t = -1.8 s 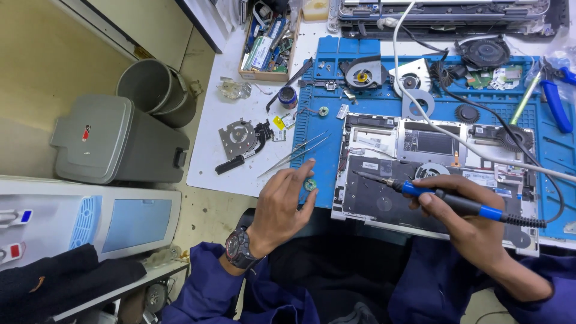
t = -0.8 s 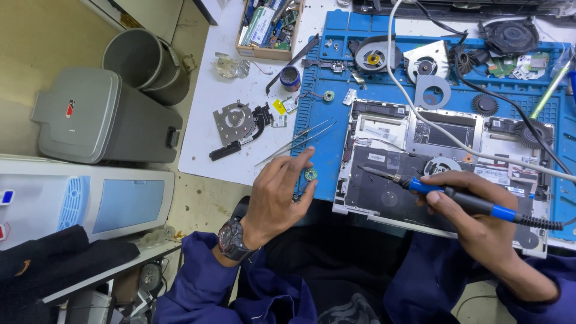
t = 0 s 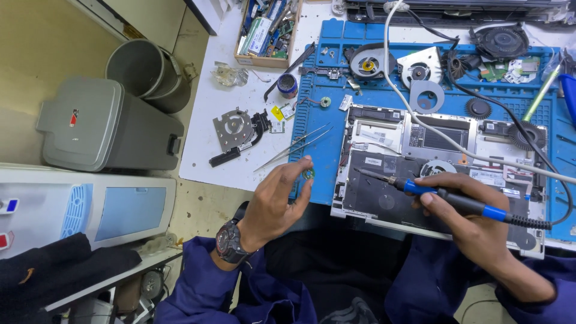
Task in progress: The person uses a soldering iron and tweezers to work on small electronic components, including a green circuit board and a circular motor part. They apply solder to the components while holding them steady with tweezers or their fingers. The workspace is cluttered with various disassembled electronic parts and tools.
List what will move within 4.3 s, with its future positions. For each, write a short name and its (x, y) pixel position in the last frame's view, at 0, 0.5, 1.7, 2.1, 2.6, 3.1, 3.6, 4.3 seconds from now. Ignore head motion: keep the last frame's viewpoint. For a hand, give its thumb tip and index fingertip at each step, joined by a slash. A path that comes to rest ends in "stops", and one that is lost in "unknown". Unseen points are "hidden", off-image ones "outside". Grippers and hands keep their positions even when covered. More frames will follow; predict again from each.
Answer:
small round green circuit board: (308, 174) (314, 76) (324, 88) stops
left hand: (312, 182)/(310, 162) (315, 87)/(319, 45) (307, 83)/(340, 51) (361, 179)/(365, 164) (395, 263)/(390, 266) (388, 259)/(387, 260) (387, 253)/(389, 257) (390, 253)/(392, 257)

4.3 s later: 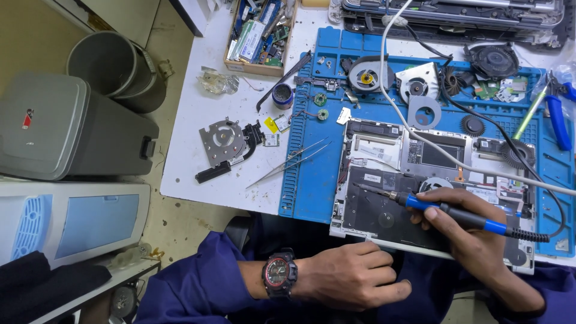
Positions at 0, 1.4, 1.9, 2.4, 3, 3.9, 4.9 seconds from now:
blue and black soldering iron: (439, 210) (439, 208) (437, 208) (436, 208) (444, 209) (450, 215) (451, 214)
grey fan housing with yellow motor coil: (367, 76) (367, 76) (367, 76) (367, 76) (367, 76) (373, 74) (342, 39)
left hand: (397, 281)/(399, 284) (400, 285)/(405, 284) (397, 285)/(403, 283) (398, 284)/(403, 283) (420, 292)/(428, 284) (378, 96)/(392, 34) (382, 89)/(372, 79)
right hand: (427, 209)/(421, 196) (425, 209)/(417, 197) (424, 210)/(416, 196) (423, 210)/(415, 196) (431, 211)/(423, 198) (441, 216)/(431, 203) (440, 214)/(431, 201)

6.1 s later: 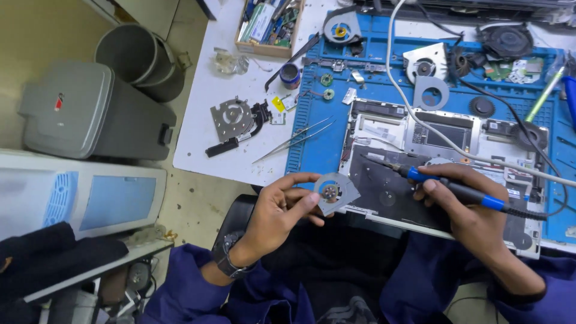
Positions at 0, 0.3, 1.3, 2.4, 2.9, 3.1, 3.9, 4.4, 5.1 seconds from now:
blue and black soldering iron: (441, 183) (441, 183) (444, 189) (406, 198) (382, 199) (377, 199) (371, 198) (368, 198) (373, 200)
black fan base plate with motor hub: (335, 193) (317, 182) (308, 168) (298, 176) (300, 171) stops
left hand: (317, 196)/(322, 177) (308, 187)/(310, 178) (292, 178)/(301, 173) (311, 195)/(291, 156) (309, 193)/(288, 155) stops
right hand: (426, 180)/(421, 170) (426, 180)/(422, 172) (433, 190)/(425, 177) (381, 203)/(382, 192) (363, 203)/(363, 192) (359, 204)/(358, 191) (353, 203)/(351, 191) (350, 203)/(349, 192) (353, 207)/(355, 194)

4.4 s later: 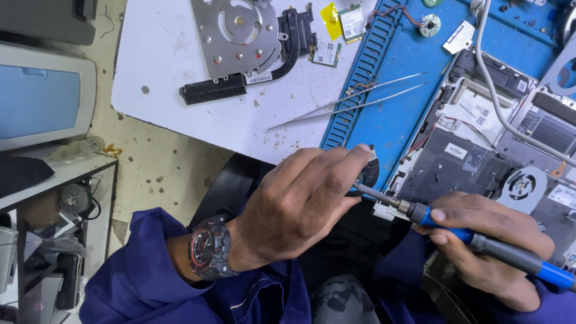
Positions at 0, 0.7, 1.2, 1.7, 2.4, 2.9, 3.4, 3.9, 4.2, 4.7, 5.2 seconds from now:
blue and black soldering iron: (472, 238) (471, 238) (469, 243) (479, 241) (475, 239) (491, 238) (490, 239) (565, 277) (570, 284) (575, 296) outside
black fan base plate with motor hub: (366, 169) (366, 169) (366, 170) (367, 170) (366, 169) (367, 169) (367, 169) (340, 158) (346, 163) (361, 165) (363, 163)
left hand: (362, 194)/(367, 151) (361, 192)/(367, 151) (362, 191)/(366, 152) (362, 190)/(367, 151) (363, 185)/(365, 152) (363, 190)/(366, 151) (365, 191)/(367, 150) (359, 182)/(344, 154) (371, 201)/(369, 156) (383, 212)/(390, 166) (393, 107)/(395, 81)
right hand: (434, 232)/(432, 213) (430, 233)/(436, 213) (427, 231)/(428, 219) (440, 232)/(442, 212) (436, 233)/(440, 212) (457, 228)/(460, 212) (450, 229)/(450, 213) (528, 262)/(525, 237) (532, 268)/(534, 249) (538, 280)/(544, 261) (536, 276)/(543, 253)

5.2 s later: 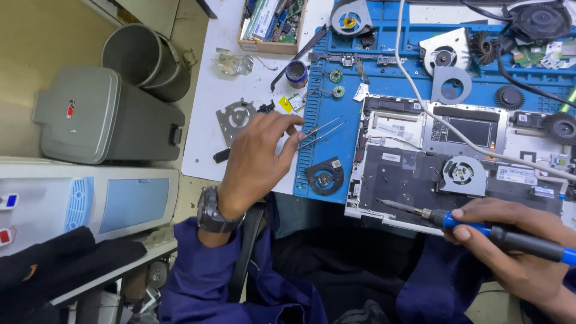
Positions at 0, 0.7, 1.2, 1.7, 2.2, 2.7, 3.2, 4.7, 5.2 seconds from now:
blue and black soldering iron: (491, 233) (488, 235) (487, 239) (475, 239) (472, 235) (471, 236) (466, 232) (410, 201) (409, 200)
short wire lead with connector: (303, 135) (309, 132) (308, 161) (307, 192) (309, 188) (309, 185) (312, 185) (309, 181) (309, 181)
left hand: (300, 134)/(302, 123) (306, 128)/(303, 131) (294, 121)/(295, 124) (302, 195)/(303, 186) (297, 193)/(304, 188) (298, 184)/(300, 184) (302, 187)/(304, 183) (303, 181)/(299, 169) (302, 181)/(298, 167)
right hand: (458, 229)/(457, 209) (457, 234)/(452, 217) (457, 239)/(450, 219) (446, 238)/(441, 220) (446, 237)/(437, 217) (446, 238)/(436, 219) (443, 236)/(434, 217) (390, 205)/(391, 193) (389, 205)/(390, 193)

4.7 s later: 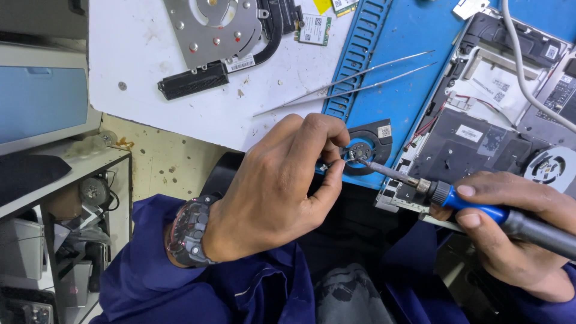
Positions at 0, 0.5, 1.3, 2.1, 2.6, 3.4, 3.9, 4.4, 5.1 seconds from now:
blue and black soldering iron: (504, 218) (501, 215) (499, 213) (500, 214) (547, 232) (514, 235) (483, 238) (478, 238) (477, 238)
left hand: (338, 160)/(343, 145) (336, 159)/(342, 141) (333, 158)/(342, 137) (331, 155)/(342, 139) (326, 153)/(340, 142) (327, 155)/(340, 141) stops
right hand: (463, 212)/(465, 191) (460, 212)/(464, 191) (459, 209)/(462, 187) (462, 209)/(465, 190) (515, 207)/(470, 229) (482, 231)/(477, 211) (443, 222)/(451, 214) (437, 222)/(444, 213) (436, 222)/(443, 214)

